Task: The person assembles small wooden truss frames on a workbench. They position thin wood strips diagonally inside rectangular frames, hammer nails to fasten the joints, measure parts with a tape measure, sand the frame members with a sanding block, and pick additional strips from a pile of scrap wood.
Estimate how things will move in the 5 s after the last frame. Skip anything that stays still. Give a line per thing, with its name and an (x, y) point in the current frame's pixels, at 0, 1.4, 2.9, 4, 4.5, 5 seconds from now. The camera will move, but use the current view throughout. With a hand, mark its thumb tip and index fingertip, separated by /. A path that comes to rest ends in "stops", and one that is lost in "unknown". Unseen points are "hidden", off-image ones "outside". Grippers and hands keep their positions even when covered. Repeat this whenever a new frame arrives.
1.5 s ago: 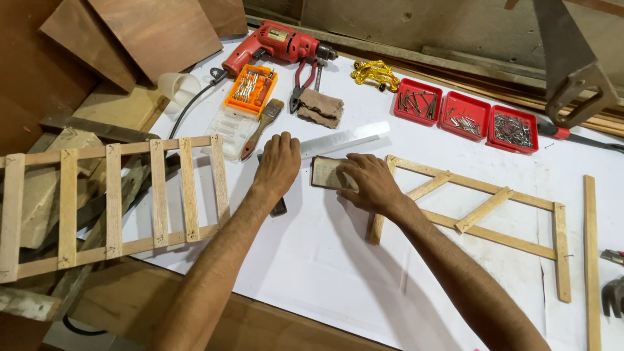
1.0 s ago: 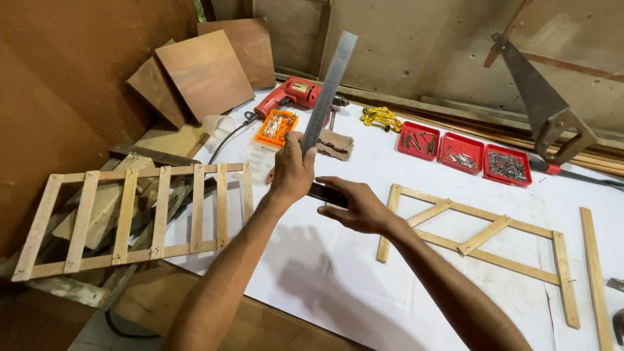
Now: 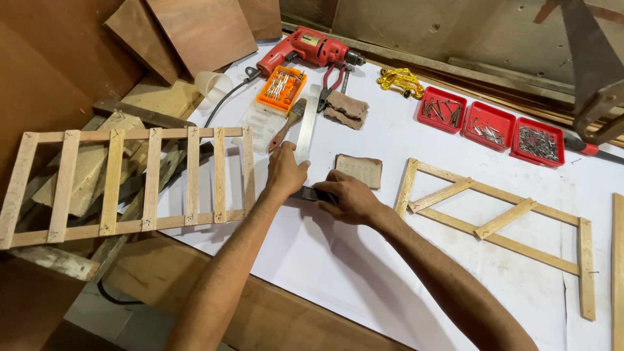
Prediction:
flat folded sandpaper piece: (359, 171) (351, 148) stops
wooden truss frame with diagonal braces: (499, 220) (499, 220) (489, 225) (393, 197) (407, 198) (407, 198)
long thin wood strip: (618, 283) (618, 283) (618, 283) (618, 283) (618, 283) (602, 294)
left hand: (308, 162)/(293, 147) (330, 152)/(335, 144) (506, 232)/(497, 216) (422, 201)/(409, 182) (583, 245)/(580, 215) (597, 276)/(604, 248)
right hand: (320, 207)/(313, 191) (353, 169)/(351, 157) (585, 266)/(605, 255) (481, 224)/(500, 217) outside (614, 290)/outside

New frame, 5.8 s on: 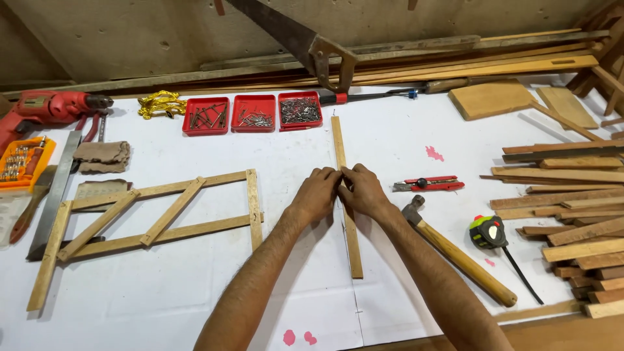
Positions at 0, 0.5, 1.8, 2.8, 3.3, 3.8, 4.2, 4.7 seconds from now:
long thin wood strip: (346, 195) (342, 197) (333, 187) stops
green and black tape measure: (487, 232) (487, 232) (471, 202) (378, 167) (381, 167) (382, 169) (386, 169) (466, 201)
left hand: (334, 192)/(339, 173) (328, 188)/(335, 169) (456, 186)/(452, 184) (333, 167)/(325, 169) (329, 164)/(324, 164) (330, 167)/(324, 167) (334, 166)/(330, 163) (445, 196)/(441, 190)
right hand: (340, 188)/(341, 169) (337, 184)/(337, 165) (468, 220)/(457, 189) (364, 173)/(363, 167) (367, 171)/(364, 165) (367, 174)/(364, 167) (367, 172)/(369, 156) (448, 213)/(458, 187)

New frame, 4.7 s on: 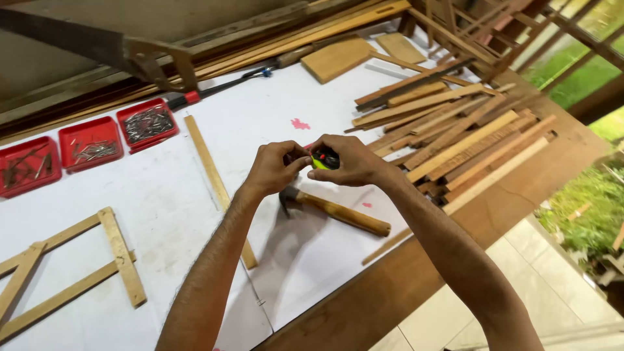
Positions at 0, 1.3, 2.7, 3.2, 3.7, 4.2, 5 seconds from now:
flat folded sandpaper piece: outside outside outside outside outside (128, 187) (221, 215)
wooden truss frame with diagonal braces: (15, 283) (15, 283) (43, 291) outside outside stops
green and black tape measure: (325, 158) (349, 193) stops
left hand: (309, 160)/(306, 156) (135, 231)/(119, 220) outside outside outside (105, 196)/(74, 164) (215, 231)/(215, 217)
right hand: (311, 175)/(314, 148) (149, 204)/(146, 187) outside outside outside (156, 175)/(152, 175) (241, 214)/(224, 206)

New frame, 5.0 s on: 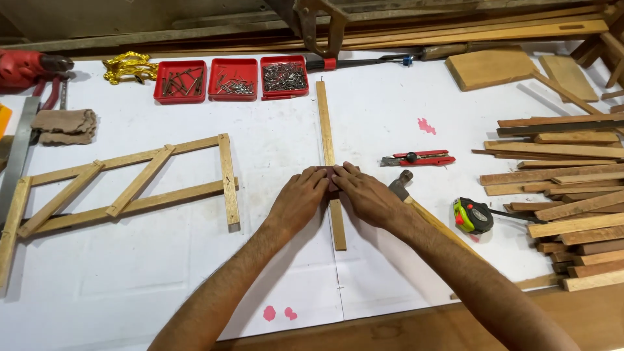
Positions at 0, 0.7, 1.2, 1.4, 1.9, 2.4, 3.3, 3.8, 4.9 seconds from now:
flat folded sandpaper piece: (331, 180) (321, 114) (328, 177) (330, 192) (323, 118) (325, 154) (321, 111) (328, 189) (322, 109)
left hand: (318, 192)/(323, 180) (317, 133)/(320, 123) (315, 192)/(324, 175) (314, 205)/(324, 188) (313, 135)/(323, 118) (318, 174)/(322, 153) (310, 128)/(320, 111) (315, 208)/(322, 188) (313, 110)/(314, 107)
right hand: (350, 187)/(335, 173) (335, 133)/(331, 120) (341, 195)/(333, 174) (342, 208)/(335, 186) (335, 138)/(326, 116) (335, 170)/(328, 156) (336, 129)/(331, 113) (344, 205)/(334, 188) (334, 112)/(330, 105)

